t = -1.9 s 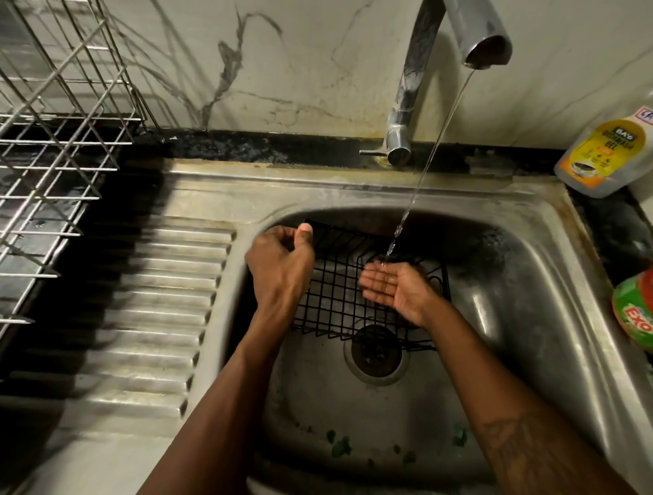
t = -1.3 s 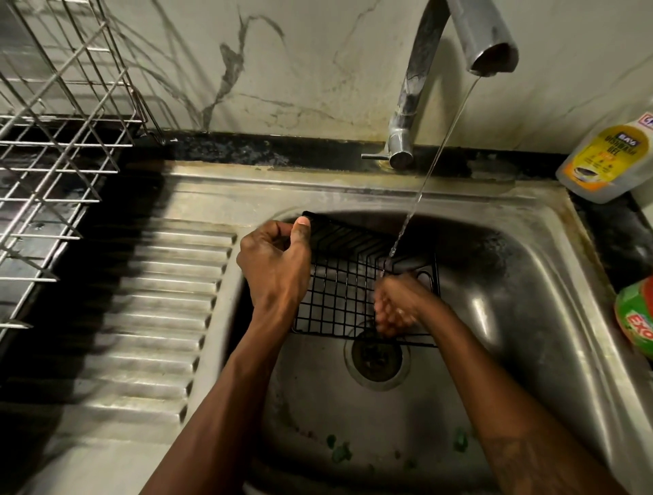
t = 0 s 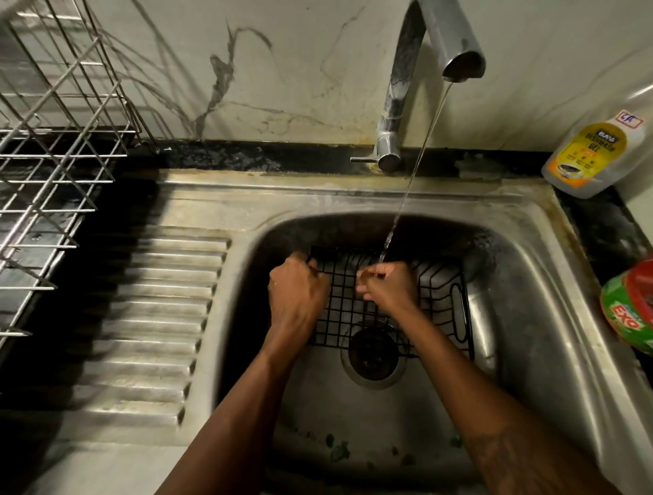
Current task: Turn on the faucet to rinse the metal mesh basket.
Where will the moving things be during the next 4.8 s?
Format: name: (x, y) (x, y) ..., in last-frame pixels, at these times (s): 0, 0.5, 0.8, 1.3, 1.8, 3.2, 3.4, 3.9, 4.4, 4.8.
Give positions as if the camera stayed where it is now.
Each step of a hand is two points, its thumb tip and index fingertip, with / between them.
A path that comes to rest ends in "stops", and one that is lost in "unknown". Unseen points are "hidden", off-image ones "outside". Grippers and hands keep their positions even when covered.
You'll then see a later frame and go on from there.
black wire mesh basket: (386, 303) (396, 304) (405, 300) (417, 284) (417, 284) (414, 284) (398, 282) (414, 282) (421, 286) (391, 285)
left hand: (312, 263)/(312, 271) (332, 290)/(326, 282) (331, 276)/(327, 265) (332, 300)/(328, 287) (344, 256)/(340, 265) (331, 281)/(338, 273) (332, 264)/(328, 266) (339, 275)/(342, 270) (340, 274)/(345, 276) (325, 248)/(330, 261)
right hand: (362, 276)/(358, 275) (366, 251)/(372, 243) (385, 228)/(390, 247) (358, 247)/(361, 237) (347, 253)/(341, 229) (325, 257)/(336, 228) (376, 258)/(378, 226) (336, 262)/(340, 229) (323, 271)/(336, 231) (369, 308)/(364, 254)

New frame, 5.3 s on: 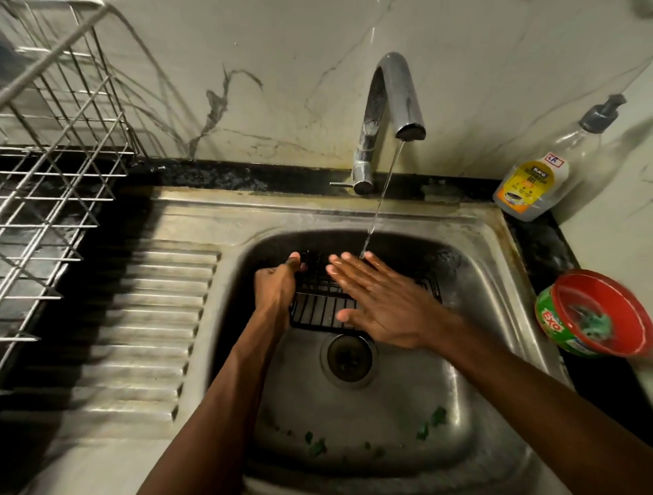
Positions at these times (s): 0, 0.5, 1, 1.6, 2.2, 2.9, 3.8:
black wire mesh basket: (363, 294) (361, 295) (365, 295) (402, 286) (369, 291) (369, 297) (369, 287)
left hand: (299, 254)/(308, 268) (297, 253)/(306, 268) (302, 255)/(306, 264) (328, 254)/(346, 270) (330, 258)/(340, 266) (341, 242)/(346, 250) (329, 214)/(361, 204)
right hand: (337, 314)/(332, 265) (355, 307)/(349, 260) (381, 310)/(365, 260) (349, 254)/(339, 250) (332, 277)/(310, 245) (326, 262)/(320, 223) (329, 220)/(328, 187)

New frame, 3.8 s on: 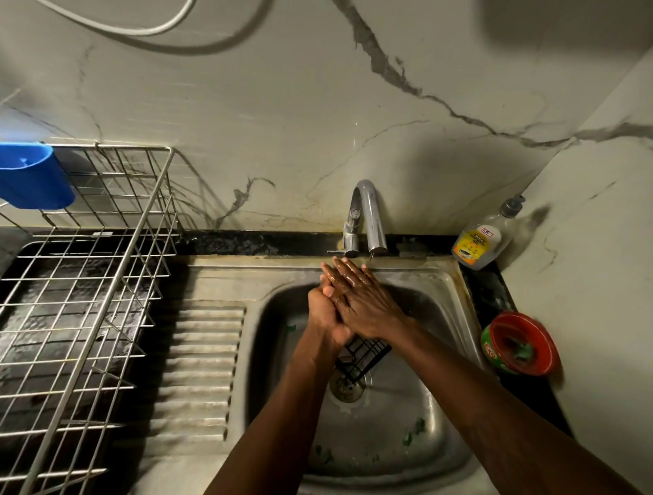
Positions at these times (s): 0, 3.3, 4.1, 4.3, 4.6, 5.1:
black wire mesh basket: (359, 332) hidden (355, 320) (351, 320) (356, 325) (370, 324)
right hand: (329, 289)/(327, 261) (340, 317)/(343, 281) (325, 320)/(339, 262) (355, 322)/(343, 265) (355, 319)/(336, 266) (323, 329)/(327, 285)

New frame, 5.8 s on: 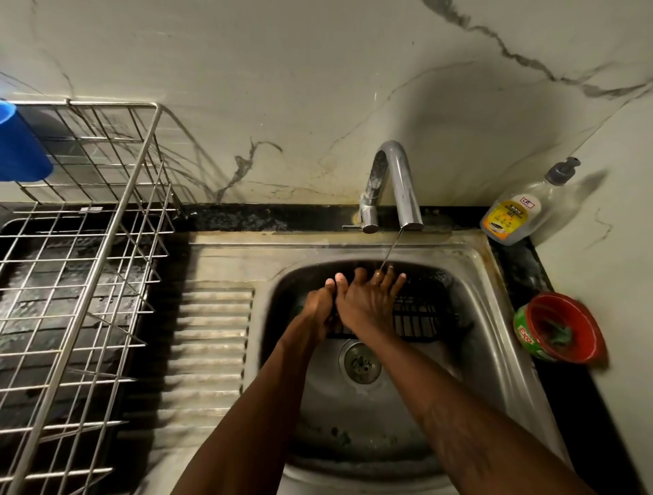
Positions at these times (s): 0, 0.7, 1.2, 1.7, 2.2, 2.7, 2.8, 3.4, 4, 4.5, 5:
black wire mesh basket: (393, 307) (366, 304) (373, 303) (369, 304) (378, 305) (374, 307) (370, 307) (369, 304) (387, 302) (376, 303) (386, 298)
left hand: (331, 283)/(345, 295) (305, 286)/(318, 294) (314, 288)/(327, 295) (315, 292)/(327, 295) (315, 295)/(326, 295) (314, 293)/(323, 295) (312, 291)/(319, 293) (310, 296)/(307, 305) (352, 264)/(354, 265) (336, 282)/(340, 289) (353, 283)/(355, 291)
right hand: (341, 279)/(359, 280) (368, 285)/(375, 270) (383, 300)/(375, 273) (363, 303)/(354, 277) (332, 308)/(322, 281) (348, 315)/(357, 268) (371, 321)/(369, 270) (396, 286)/(376, 259) (356, 298)/(349, 237) (360, 273)/(358, 244) (337, 281)/(334, 263)

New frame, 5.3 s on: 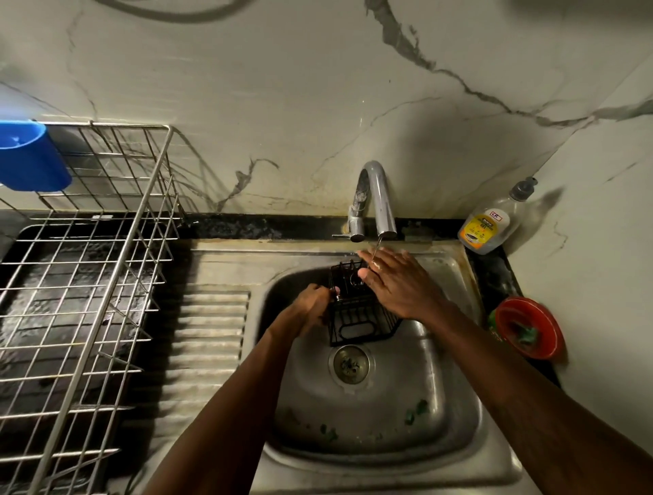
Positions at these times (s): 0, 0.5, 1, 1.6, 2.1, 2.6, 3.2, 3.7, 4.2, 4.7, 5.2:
black wire mesh basket: (363, 303) (365, 303) (374, 313) (382, 312) (362, 320) (345, 322) (353, 318) (352, 306) (357, 310) (356, 317) (353, 318)
left hand: (340, 284)/(334, 295) (330, 287)/(339, 296) (335, 279)/(350, 292) (330, 274)/(352, 280) (310, 276)/(317, 298) (291, 282)/(288, 302) (297, 293)/(306, 293) (298, 288)/(295, 291) (298, 303)/(309, 300) (298, 283)/(301, 296) (300, 281)/(302, 298)
right hand: (360, 272)/(360, 252) (340, 286)/(353, 253) (347, 267)/(382, 254) (351, 262)/(380, 251) (367, 276)/(387, 281) (355, 277)/(376, 287) (353, 279)/(375, 294) (323, 274)/(349, 283) (319, 271)/(340, 283) (372, 280)/(397, 297) (372, 274)/(387, 297)

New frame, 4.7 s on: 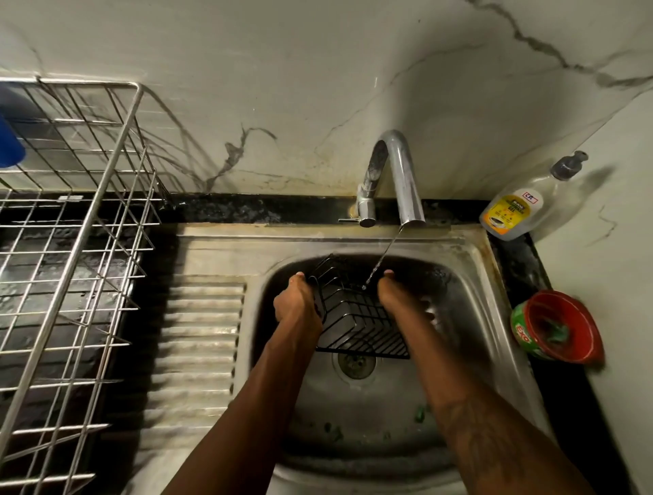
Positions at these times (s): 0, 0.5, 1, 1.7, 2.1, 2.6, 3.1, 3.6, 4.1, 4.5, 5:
black wire mesh basket: (365, 311) (361, 311) (358, 316) (360, 320) (363, 319) (366, 318) (361, 311) (368, 318) (361, 307) (376, 304) (392, 313)
left hand: (300, 274)/(303, 287) (302, 270)/(304, 289) (302, 273)/(305, 300) (297, 295)/(299, 297) unknown
right hand: (383, 269)/(408, 287) (383, 262)/(397, 287) (392, 268)/(401, 291) (381, 272)/(404, 284) (325, 262)/(346, 273) (332, 270)/(361, 270) (342, 264)/(370, 267) (334, 256)/(361, 258) (375, 260)/(387, 279) (378, 255)/(392, 265) (426, 271)/(406, 281)

